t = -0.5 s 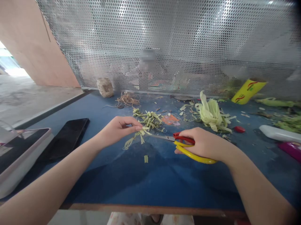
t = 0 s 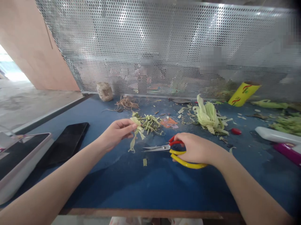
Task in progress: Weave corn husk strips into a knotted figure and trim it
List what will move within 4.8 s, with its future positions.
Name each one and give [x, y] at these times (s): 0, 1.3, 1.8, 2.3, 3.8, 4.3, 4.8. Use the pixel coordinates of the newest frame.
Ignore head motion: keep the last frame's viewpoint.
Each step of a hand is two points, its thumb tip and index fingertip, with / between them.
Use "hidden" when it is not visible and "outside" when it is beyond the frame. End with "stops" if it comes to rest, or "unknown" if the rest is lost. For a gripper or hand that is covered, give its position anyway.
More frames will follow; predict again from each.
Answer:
red and yellow scissors: [175, 151] [177, 148] [177, 150] [177, 151] [175, 148] [182, 147] [182, 147]
knotted corn husk figure: [137, 129] [129, 129] [135, 137] [138, 136] [136, 127] [138, 125] [141, 127]
left hand: [139, 126]/[137, 128] [132, 127]/[131, 131] [136, 134]/[136, 134] [139, 134]/[138, 137] [137, 126]/[136, 128] [138, 126]/[136, 124] [138, 130]/[138, 124]
right hand: [175, 157]/[173, 146] [173, 158]/[179, 149] [172, 159]/[180, 151] [172, 159]/[181, 151] [176, 151]/[177, 147] [150, 160]/[143, 149] [144, 158]/[137, 157]

